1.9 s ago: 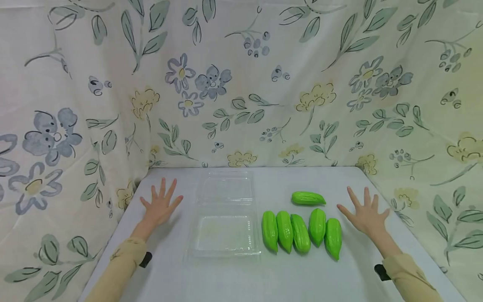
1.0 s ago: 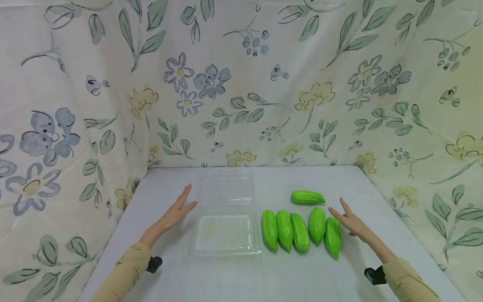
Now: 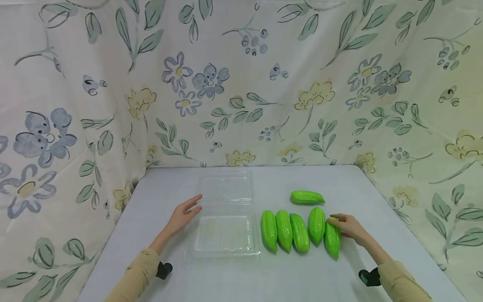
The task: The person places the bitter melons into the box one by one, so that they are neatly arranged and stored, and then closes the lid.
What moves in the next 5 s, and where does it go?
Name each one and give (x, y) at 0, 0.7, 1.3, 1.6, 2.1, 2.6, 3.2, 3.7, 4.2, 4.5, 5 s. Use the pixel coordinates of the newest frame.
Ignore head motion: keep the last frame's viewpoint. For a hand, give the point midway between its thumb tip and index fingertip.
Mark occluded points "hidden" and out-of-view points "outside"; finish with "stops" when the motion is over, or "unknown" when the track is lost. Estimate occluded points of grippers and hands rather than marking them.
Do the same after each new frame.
green bitter melon: (332, 237) (332, 237) (333, 236) (332, 232) (331, 225) (324, 222) (306, 220) (289, 222) (271, 222) (261, 222) (246, 224)
right hand: (330, 219) (331, 220) (334, 218) (335, 214) (334, 208) (327, 204) (309, 202) (293, 204) (274, 204) (264, 205) (249, 206)

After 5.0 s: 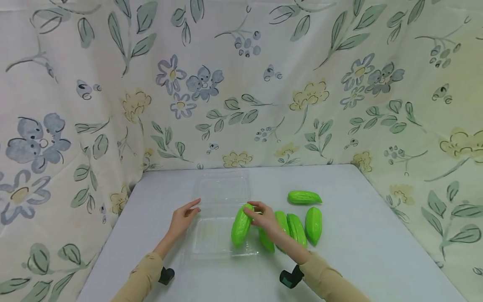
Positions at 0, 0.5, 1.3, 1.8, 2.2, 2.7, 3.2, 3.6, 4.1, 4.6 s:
green bitter melon: (242, 225) (227, 228) (212, 231) (204, 233) stops
right hand: (245, 207) (231, 211) (215, 213) (205, 217) (201, 217) (200, 217) (204, 222) stops

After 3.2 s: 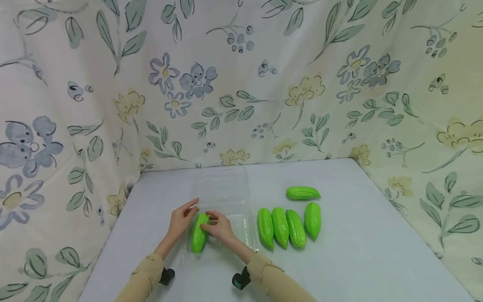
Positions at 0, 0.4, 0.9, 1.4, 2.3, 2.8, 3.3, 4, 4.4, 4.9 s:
right hand: (202, 221) (200, 221) (200, 221) (201, 222) (207, 224) (216, 221) (225, 219) (247, 213) (263, 215) (290, 207)

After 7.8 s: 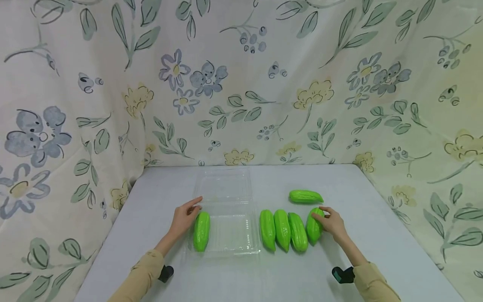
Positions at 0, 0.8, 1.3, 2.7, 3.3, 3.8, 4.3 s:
green bitter melon: (315, 226) (315, 226) (315, 227) (321, 218) (314, 215) (305, 213) (293, 216)
right hand: (318, 213) (318, 213) (319, 214) (325, 203) (317, 201) (310, 198) (296, 201)

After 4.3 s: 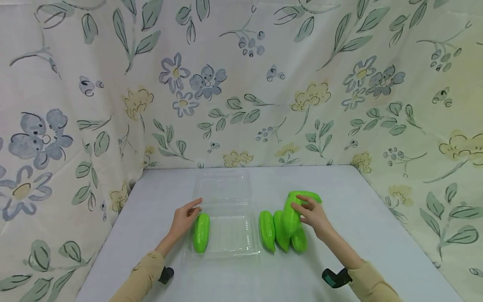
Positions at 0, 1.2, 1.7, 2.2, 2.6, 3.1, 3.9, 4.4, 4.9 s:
green bitter melon: (292, 216) (268, 226) (258, 231) (248, 227) (240, 228) (233, 226) (222, 231) stops
right hand: (295, 201) (270, 212) (261, 215) (252, 213) (244, 213) (236, 212) (225, 217) (221, 218) (219, 218)

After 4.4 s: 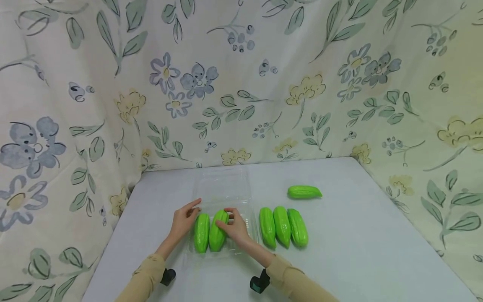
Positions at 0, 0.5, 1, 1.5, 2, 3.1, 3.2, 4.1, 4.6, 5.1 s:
right hand: (219, 217) (218, 217) (217, 219) (217, 220) (217, 219) (217, 219) (218, 219) (223, 220) (233, 213) (255, 203)

